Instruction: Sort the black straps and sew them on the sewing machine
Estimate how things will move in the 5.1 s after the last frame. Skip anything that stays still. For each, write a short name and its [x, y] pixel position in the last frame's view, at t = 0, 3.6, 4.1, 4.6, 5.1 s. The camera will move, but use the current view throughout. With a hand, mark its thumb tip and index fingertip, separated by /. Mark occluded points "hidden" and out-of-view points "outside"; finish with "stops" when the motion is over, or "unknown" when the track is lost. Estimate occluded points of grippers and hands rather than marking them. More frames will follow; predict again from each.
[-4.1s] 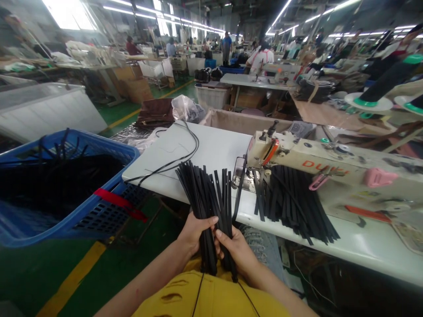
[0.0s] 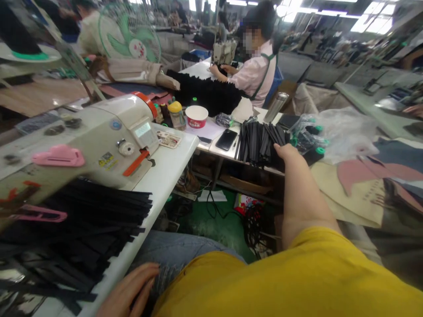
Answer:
red and white paper cup: [196, 116] [240, 104] [239, 117] [235, 115] [210, 129]

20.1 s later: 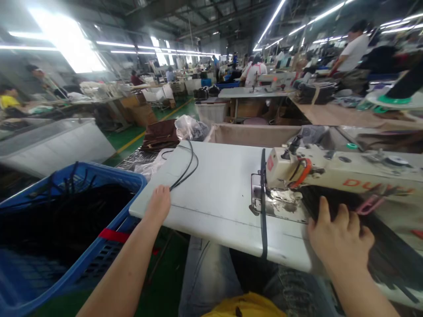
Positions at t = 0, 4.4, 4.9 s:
right hand: [313, 217]/[325, 198] [309, 239]/[312, 225] [308, 215]/[308, 197]

